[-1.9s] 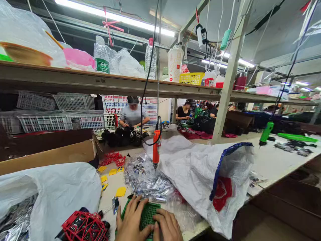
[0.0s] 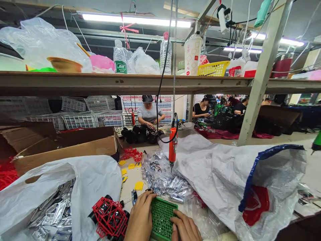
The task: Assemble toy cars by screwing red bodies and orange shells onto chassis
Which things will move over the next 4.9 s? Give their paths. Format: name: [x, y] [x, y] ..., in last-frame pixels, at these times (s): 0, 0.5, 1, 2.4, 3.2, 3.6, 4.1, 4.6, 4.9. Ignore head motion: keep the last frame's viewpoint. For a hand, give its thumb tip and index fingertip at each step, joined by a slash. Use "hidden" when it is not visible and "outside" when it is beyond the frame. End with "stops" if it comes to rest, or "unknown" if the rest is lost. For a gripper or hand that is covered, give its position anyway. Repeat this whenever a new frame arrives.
green perforated screw tray: [162, 218] [161, 220] [158, 221] [158, 224] [158, 231] stops
red and black toy car: [109, 217] [109, 217] [109, 217] [109, 217] [114, 218] [116, 219] [125, 201] [152, 196] [147, 199]
left hand: [148, 208]/[156, 196] [147, 203]/[154, 194] [143, 207]/[152, 194] [145, 199]/[149, 198] unknown

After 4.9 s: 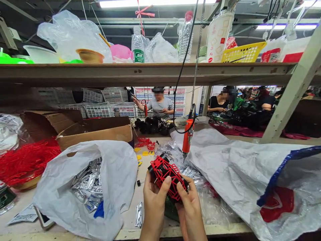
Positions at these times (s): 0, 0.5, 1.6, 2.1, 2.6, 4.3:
red and black toy car: [168, 178] [92, 180] [151, 193] [171, 185] [173, 184] [177, 178]
silver toy car side panel: [139, 214] [139, 214] [186, 189] [182, 180] [185, 180] [191, 182]
left hand: [168, 175]/[160, 165] [90, 175]/[84, 169] [144, 182]/[147, 162] [165, 175]/[157, 164] [172, 179]/[158, 164] [169, 176]/[157, 160]
right hand: [178, 183]/[176, 176] [148, 198]/[148, 195] [189, 185]/[189, 181] [183, 185]/[177, 175] [189, 188]/[184, 178] [191, 189]/[187, 181]

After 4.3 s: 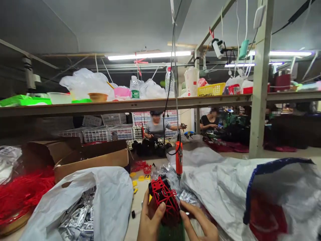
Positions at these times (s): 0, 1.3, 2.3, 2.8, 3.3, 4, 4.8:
red and black toy car: [164, 198] [163, 211] [163, 215] [159, 216] [161, 216] [166, 206] [154, 201]
silver toy car side panel: [179, 203] [181, 204] [179, 209] [169, 210] [166, 211] [162, 203] [158, 198]
left hand: [160, 200]/[150, 184] [166, 203]/[161, 197] [168, 218]/[164, 205] [162, 220]/[159, 203] [156, 215]/[158, 204] [156, 200]/[156, 190] [159, 194]/[146, 186]
right hand: [181, 212]/[178, 203] [181, 210]/[178, 199] [183, 220]/[178, 208] [176, 223]/[170, 213] [175, 228]/[167, 209] [165, 221]/[171, 195] [163, 227]/[160, 200]

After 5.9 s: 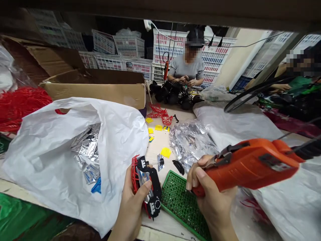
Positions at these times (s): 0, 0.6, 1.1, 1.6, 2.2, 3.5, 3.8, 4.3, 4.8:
orange electric screwdriver: [246, 167] [239, 169] [256, 202] [242, 177] [264, 175] [245, 219] [233, 194] [220, 178] [209, 154]
silver toy car side panel: [144, 183] [146, 183] [147, 181] [147, 179] [148, 179] [154, 181] [155, 180] [153, 179] [148, 177]
left hand: [151, 174]/[139, 162] [153, 175]/[142, 161] [153, 174]/[142, 160] [151, 173]/[142, 161] [152, 172]/[143, 161] [158, 177]/[145, 162] [158, 177]/[145, 161] [156, 174]/[144, 160] [151, 171]/[143, 161]
right hand: [195, 165]/[199, 164] [191, 166]/[197, 164] [220, 178]/[227, 176] [183, 166]/[190, 166] [207, 163]/[213, 160] [244, 199]/[248, 188] [204, 169]/[214, 163] [189, 159]/[197, 157] [173, 147]/[178, 144]

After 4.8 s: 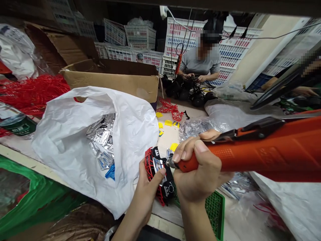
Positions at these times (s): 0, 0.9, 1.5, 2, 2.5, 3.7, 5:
red and black toy car: [160, 175] [157, 176] [156, 180] [159, 180] [15, 185] [81, 158] [255, 225]
orange electric screwdriver: [256, 151] [253, 134] [184, 95] [265, 138] [273, 123] stops
silver toy car side panel: [159, 169] [155, 170] [153, 171] [158, 176] outside [83, 167] hidden
left hand: [164, 164]/[154, 154] [158, 162]/[155, 153] [160, 166]/[159, 158] [162, 170]/[156, 154] outside/[44, 152] [16, 202]/[78, 129] outside/[216, 162]
right hand: [195, 141]/[202, 139] [192, 135]/[196, 132] [147, 125]/[152, 123] [219, 136]/[228, 138] unknown

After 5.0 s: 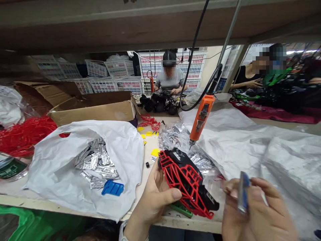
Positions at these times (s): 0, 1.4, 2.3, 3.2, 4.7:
red and black toy car: [187, 182] [177, 169] [176, 167] [176, 168] [38, 177]
silver toy car side panel: [243, 192] [193, 169] [191, 167] [189, 165] hidden
left hand: [182, 191]/[170, 151] [175, 173]/[158, 151] [175, 175]/[158, 154] [170, 164]/[160, 151] [60, 167]/[48, 156]
right hand: [242, 181]/[244, 182] [196, 177]/[195, 171] [194, 177]/[191, 169] [197, 177]/[192, 169] [149, 150]/[146, 152]

